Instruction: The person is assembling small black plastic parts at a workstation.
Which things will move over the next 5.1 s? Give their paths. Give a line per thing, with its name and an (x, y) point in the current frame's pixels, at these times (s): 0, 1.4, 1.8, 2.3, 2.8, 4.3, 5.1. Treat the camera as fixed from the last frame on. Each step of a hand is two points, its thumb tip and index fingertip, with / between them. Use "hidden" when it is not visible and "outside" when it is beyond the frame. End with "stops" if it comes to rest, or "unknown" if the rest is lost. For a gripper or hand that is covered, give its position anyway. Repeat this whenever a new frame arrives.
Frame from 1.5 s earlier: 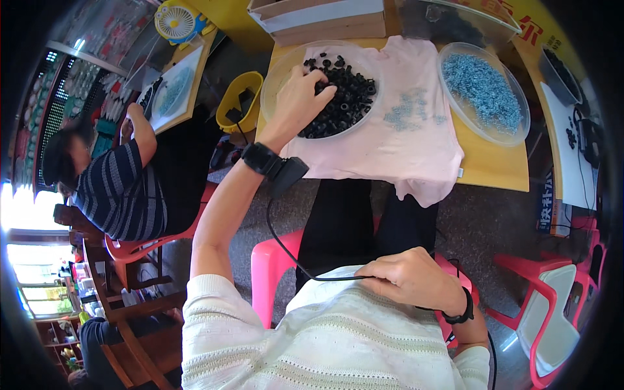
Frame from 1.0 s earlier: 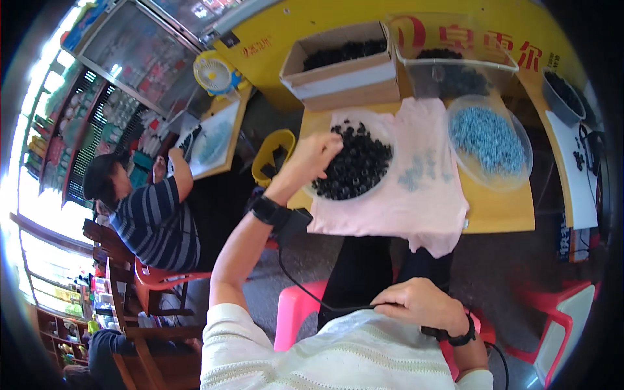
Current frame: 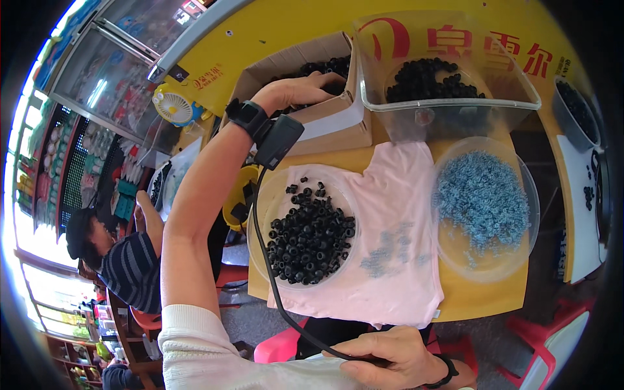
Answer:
handful of black plastic parts: (331, 87) (265, 116) (304, 212) (295, 229) hidden hidden hidden
left hand: (344, 103)/(338, 81) (300, 91)/(299, 87) (321, 220)/(316, 211) (307, 236)/(307, 221) (285, 231)/(291, 221) (320, 328)/(334, 302) (250, 346)/(272, 305)
right hand: (344, 368)/(334, 350) (327, 381)/(319, 367) outside/(337, 384) (350, 375)/(346, 368) outside unknown

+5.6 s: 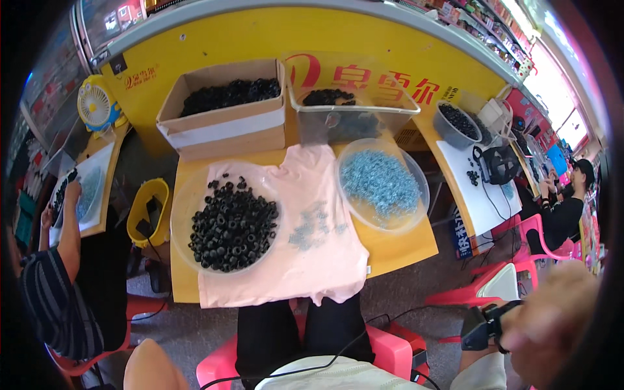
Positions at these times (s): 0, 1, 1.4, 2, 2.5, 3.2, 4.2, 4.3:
small metal spring: hidden hidden (339, 241) (341, 242) (338, 266) (317, 266) (336, 265) (338, 266)
left hand: (230, 306)/(247, 238) (128, 370)/(172, 256) (263, 267)/(287, 244) (320, 274)/(325, 264) (326, 279)/(332, 263) (287, 274)/(286, 260) (270, 275)/(268, 260) (274, 276)/(272, 262)
right hand: (471, 267)/(479, 240) (351, 233)/(353, 228) (343, 245)/(345, 236) (349, 249)/(350, 243) (341, 270)/(338, 269) (326, 269)/(322, 267) (341, 270)/(340, 264) (343, 270)/(342, 264)

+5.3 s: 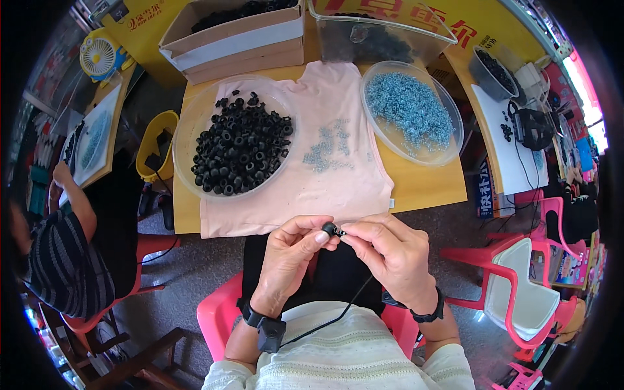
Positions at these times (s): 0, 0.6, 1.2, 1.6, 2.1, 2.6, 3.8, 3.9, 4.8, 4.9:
round black plastic shell: (330, 229) (330, 228) (304, 204) (305, 209) (303, 209) (299, 201) (324, 218) stops
small metal spring: (339, 232) (322, 218) (306, 204) (308, 209) (306, 209) (301, 201) hidden hidden hidden hidden
small black plastic plunger: hidden hidden hidden hidden (303, 157) (338, 191) (329, 207) stops
left hand: (321, 236)/(326, 219) (325, 233)/(327, 221) (296, 203)/(304, 203) (297, 213)/(305, 204) (296, 213)/(303, 203) (291, 205)/(298, 196) (317, 227)/(322, 209) stops
right hand: (352, 239)/(352, 227) (338, 228)/(342, 224) (294, 154)/(299, 146) (286, 153)/(285, 140) (313, 164)/(304, 150) (348, 201)/(340, 185) (339, 208)/(334, 198) (338, 209)/(333, 201) (338, 214)/(336, 206) (338, 214)/(336, 206)

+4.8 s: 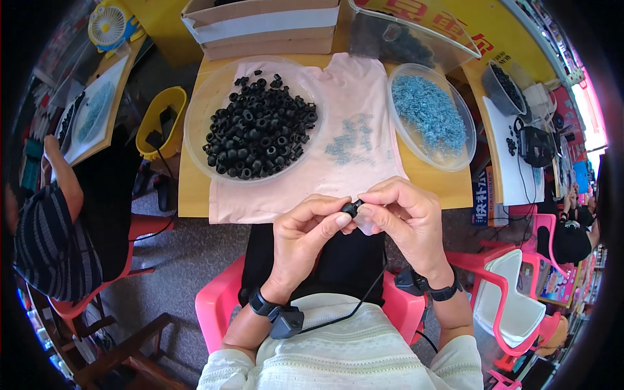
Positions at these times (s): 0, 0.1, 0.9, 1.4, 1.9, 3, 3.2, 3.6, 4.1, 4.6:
round black plastic shell: (349, 210) (348, 210) (345, 210) (347, 205) (347, 202) (354, 209) (354, 204) (356, 195) (347, 190) (358, 197)
small black plastic plunger: (358, 204) (358, 205) (354, 203) (353, 200) (353, 197) hidden hidden (363, 192) (354, 189) hidden
left hand: (343, 219)/(348, 201) (340, 217)/(347, 201) (339, 217)/(346, 203) (342, 216)/(344, 197) (340, 211)/(345, 196) (344, 213)/(349, 204) (347, 207)/(351, 199) (345, 203)/(351, 187) (343, 197)/(347, 180) (354, 205)/(358, 190)
right hand: (367, 209)/(364, 201) (366, 209)/(363, 201) (364, 208)/(360, 200) (359, 207)/(357, 201) (357, 205)/(359, 199) (359, 219)/(365, 203) (359, 214)/(365, 199) (362, 207)/(374, 189) (361, 207)/(363, 192) (368, 210)/(370, 199)

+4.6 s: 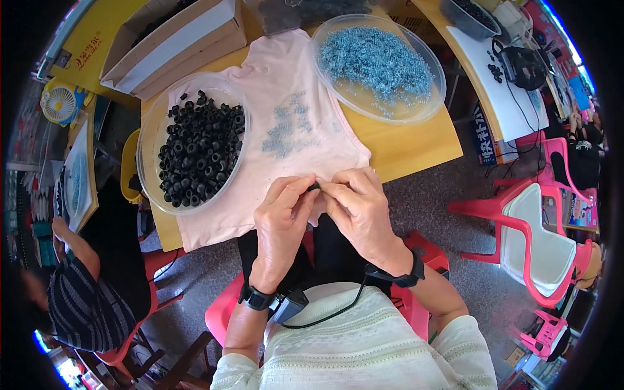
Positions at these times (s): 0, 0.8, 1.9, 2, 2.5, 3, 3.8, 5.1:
round black plastic shell: (313, 186) hidden hidden hidden (279, 195) (296, 218) (305, 212) hidden
small black plastic plunger: hidden hidden hidden hidden (288, 200) (306, 217) (311, 206) hidden
left hand: (312, 195)/(312, 178) (313, 195)/(313, 179) (320, 196)/(318, 182) (321, 196)/(317, 180) (266, 203)/(288, 187) (277, 229)/(305, 222) (292, 222)/(303, 212) (237, 130)/(235, 114)
right hand: (330, 196)/(327, 184) (297, 153)/(316, 167) (301, 161)/(319, 176) (303, 158)/(323, 172) (300, 212)/(300, 191) (317, 227)/(313, 213) (319, 219)/(319, 205) outside

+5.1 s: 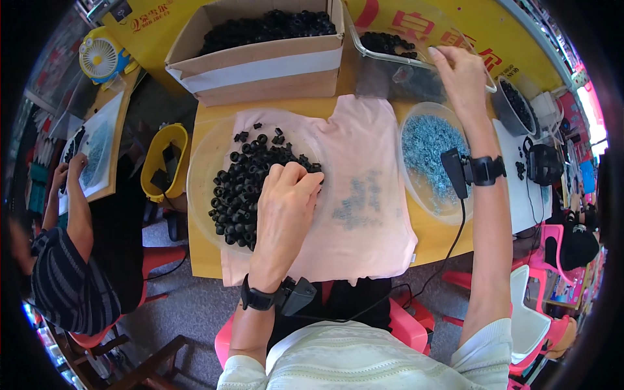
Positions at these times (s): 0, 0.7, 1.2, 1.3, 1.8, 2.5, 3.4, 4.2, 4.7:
round black plastic shell: hidden hidden hidden (317, 177) (340, 253) (344, 262) (357, 281) (330, 280) (327, 282)
small metal spring: hidden hidden hidden hidden hidden (389, 257) (365, 287) (333, 280) (331, 282)
left hand: (316, 191)/(319, 175) (311, 186)/(312, 176) (313, 184)/(313, 171) (319, 189)/(317, 175) (341, 268)/(339, 241) (335, 266)/(343, 246) (350, 287)/(354, 271) (325, 285)/(330, 273) (321, 286)/(326, 276)
right hand: (434, 48)/(442, 47) (395, 218)/(402, 214) (397, 219)/(401, 218) (397, 223)/(400, 221) (403, 234)/(400, 226) (396, 259)/(399, 252) (369, 291)/(371, 284) (337, 215)/(337, 213) (323, 198)/(325, 195)

